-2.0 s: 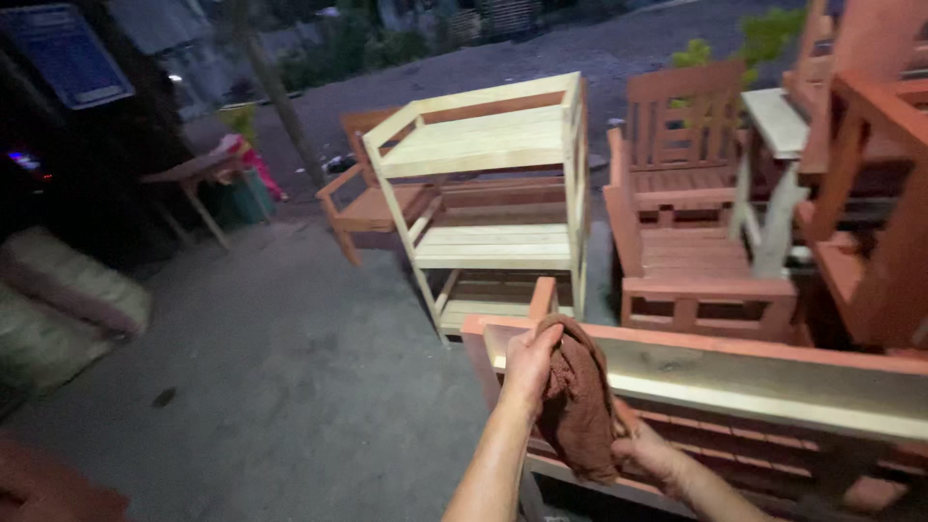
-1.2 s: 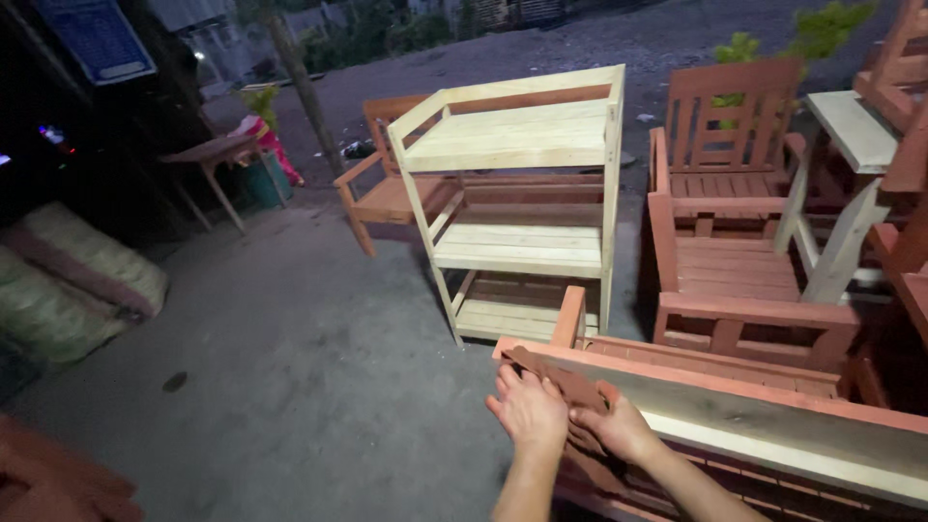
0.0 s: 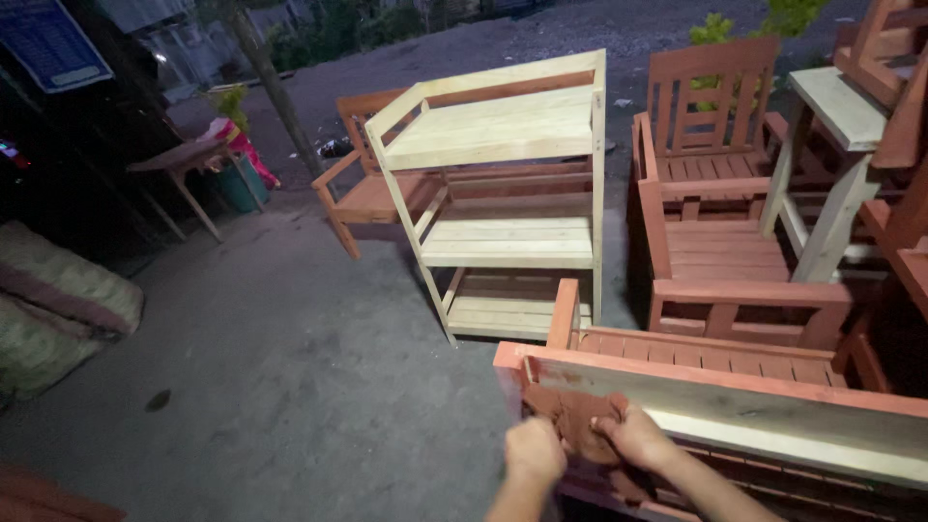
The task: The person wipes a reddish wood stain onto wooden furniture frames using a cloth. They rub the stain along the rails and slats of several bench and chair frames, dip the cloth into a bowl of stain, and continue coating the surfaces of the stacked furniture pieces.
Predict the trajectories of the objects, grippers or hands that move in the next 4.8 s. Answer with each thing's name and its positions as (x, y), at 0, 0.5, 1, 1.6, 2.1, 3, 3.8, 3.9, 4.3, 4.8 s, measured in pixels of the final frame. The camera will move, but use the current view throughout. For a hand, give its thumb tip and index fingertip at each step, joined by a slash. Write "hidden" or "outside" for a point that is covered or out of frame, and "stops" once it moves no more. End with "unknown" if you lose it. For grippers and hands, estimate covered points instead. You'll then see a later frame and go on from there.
reddish-brown staining cloth: (576, 422) (577, 414) (577, 420) (587, 399) (582, 408) (578, 415) (628, 432) (591, 422) (570, 383) (632, 404)
left hand: (572, 441)/(547, 438) (549, 444)/(547, 453) (560, 419)/(546, 424) (561, 381)/(556, 385) (575, 393)/(560, 401) (567, 442)/(546, 435) (591, 440)/(582, 436) (552, 433)/(547, 440) (576, 386)/(545, 370) (634, 371)/(610, 364)
right hand: (582, 413)/(583, 393) (591, 413)/(597, 397) (594, 413)/(603, 397) (593, 393)/(588, 377) (593, 404)/(600, 387) (594, 415)/(596, 402) (647, 415)/(654, 405) (617, 419)/(625, 407) (608, 399)/(615, 375) (684, 396)/(671, 385)

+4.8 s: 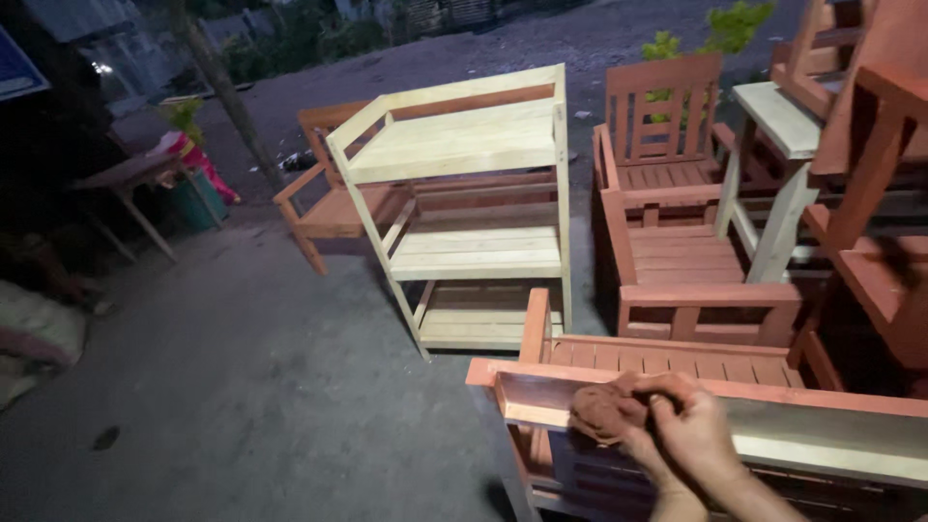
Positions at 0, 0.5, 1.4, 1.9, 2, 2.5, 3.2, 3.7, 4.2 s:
reddish-brown staining cloth: (606, 412) (523, 386) (518, 398) (516, 399) (519, 400) (569, 411) (674, 448) (699, 455) (549, 414)
left hand: (607, 380)/(583, 373) (547, 376)/(505, 363) (533, 379)/(522, 371) (532, 386)/(494, 376) (543, 388)/(502, 379) (582, 402)/(533, 386) (714, 469)/(681, 408) (717, 479)/(735, 438) (537, 428)/(534, 399)
right hand: (655, 400)/(643, 390) (693, 409)/(680, 398) (728, 405)/(719, 399) (726, 412)/(715, 400) (710, 415)/(696, 407) (701, 412)/(688, 402) (743, 419)/(730, 412) (780, 424)/(769, 416) (735, 434)/(723, 427)

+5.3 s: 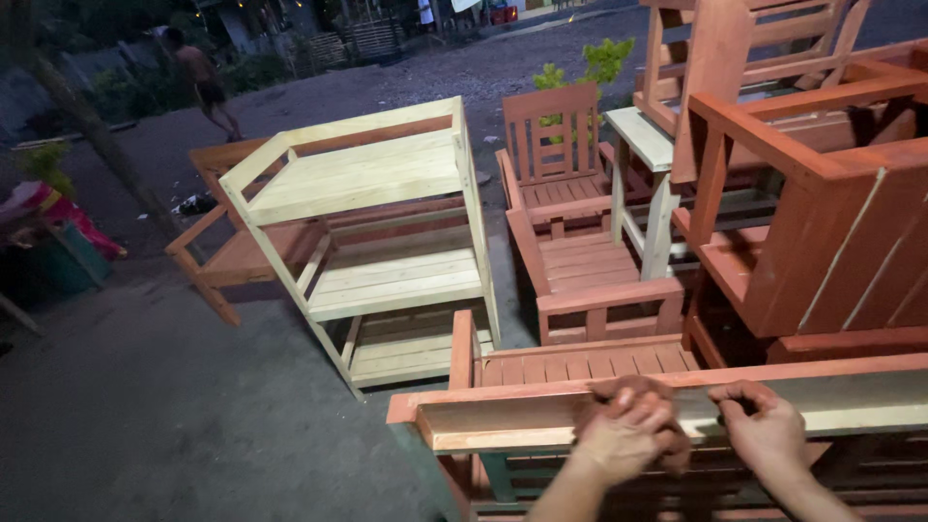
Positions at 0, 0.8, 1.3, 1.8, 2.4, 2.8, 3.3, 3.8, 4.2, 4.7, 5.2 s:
reddish-brown staining cloth: (634, 413) (560, 435) (636, 450) (490, 453) (586, 436) (694, 429) (869, 438) (679, 452) (532, 454) (475, 432) (587, 405)
left hand: (659, 443)/(683, 441) (573, 440)/(584, 416) (616, 484)/(638, 428) (481, 464)/(480, 423) (604, 446)/(584, 411) (726, 448)/(701, 410) (906, 440)/(900, 407) (684, 452)/(690, 412) (533, 460)/(535, 422) (467, 426)/(434, 415) (560, 396)/(557, 389)
right hand: (722, 395)/(714, 388) (689, 418)/(679, 413) (690, 408)/(685, 408) (653, 422)/(646, 419) (710, 423)/(702, 425) (797, 429)/(786, 426) (911, 448)/(896, 445) (794, 457)/(791, 457) (708, 463)/(699, 462) (703, 465)/(697, 465) (759, 441)/(753, 440)

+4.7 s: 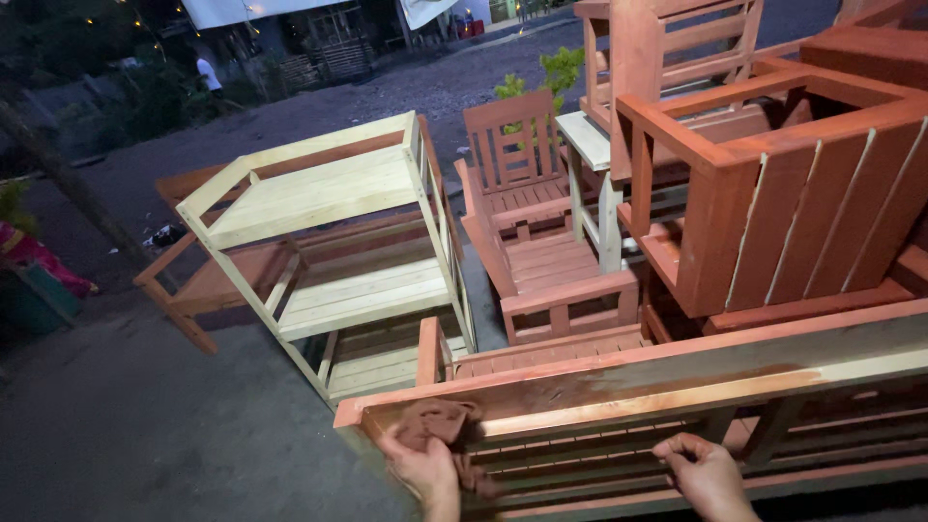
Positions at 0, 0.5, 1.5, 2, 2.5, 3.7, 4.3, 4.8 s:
reddish-brown staining cloth: (439, 432) (541, 395) (503, 398) (382, 428) (363, 414) (451, 405) (552, 397) (414, 412)
left hand: (432, 428)/(398, 419) (515, 389)/(512, 383) (458, 401)/(453, 399) (353, 433)/(352, 420) (335, 413)/(329, 405) (486, 364)/(466, 386) (577, 371)/(574, 362) (439, 379)/(428, 378)
right hand: (656, 444)/(651, 444) (705, 415)/(700, 415) (614, 367)/(611, 372) (536, 380)/(532, 380) (527, 376)/(523, 379) (585, 345)/(579, 345) (609, 334)/(603, 330) (613, 354)/(605, 351)

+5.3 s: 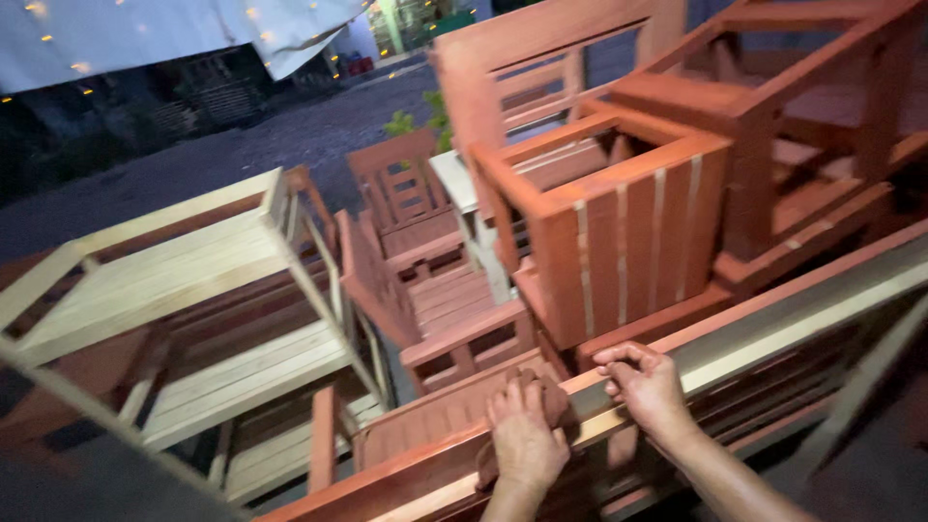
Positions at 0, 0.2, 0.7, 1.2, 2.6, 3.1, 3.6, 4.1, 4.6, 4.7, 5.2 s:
reddish-brown staining cloth: (536, 413) (601, 381) (711, 346) (600, 400) (682, 321) (804, 295) (768, 308) (616, 375) (440, 437) (446, 437) (662, 358)
left hand: (561, 432)/(535, 385) (627, 403)/(610, 357) (719, 336)/(711, 318) (605, 361)/(597, 353) (674, 309)/(679, 315) (827, 261)/(829, 262) (782, 244)/(780, 247) (630, 342)/(635, 357) (420, 404)/(433, 413) (438, 393)/(450, 405) (643, 320)/(646, 336)
right hand: (609, 366)/(599, 361) (687, 348)/(680, 344) (809, 356)/(795, 352) (681, 344)/(672, 342) (740, 302)/(731, 297) (864, 299)/(853, 294) (840, 319)/(830, 313) (714, 326)/(707, 324) (663, 341)/(655, 337) (664, 342)/(655, 338) (721, 313)/(712, 309)

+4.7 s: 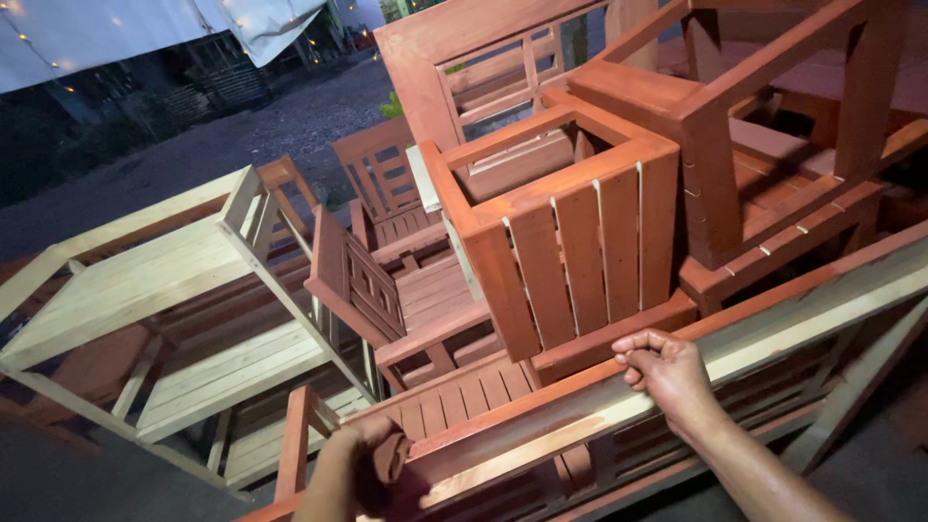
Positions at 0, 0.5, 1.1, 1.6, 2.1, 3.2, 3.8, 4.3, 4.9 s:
reddish-brown staining cloth: (384, 461) (606, 383) (842, 295) outside (873, 275) (661, 342) (526, 387) (473, 404) (330, 464)
left hand: (375, 417)/(395, 425) (584, 343)/(596, 355) (864, 255)/(841, 257) (921, 192)/(881, 215) (875, 242)/(865, 250) (682, 340)/(684, 349) (530, 381)/(537, 390) (484, 410)/(493, 419) (338, 457)/(350, 462)
right hand: (626, 354)/(618, 350) (688, 323)/(679, 318) (891, 287)/(879, 284) outside outside (756, 344)/(747, 337) (597, 373)/(589, 370) (580, 406)/(573, 401) (448, 441)/(443, 436)

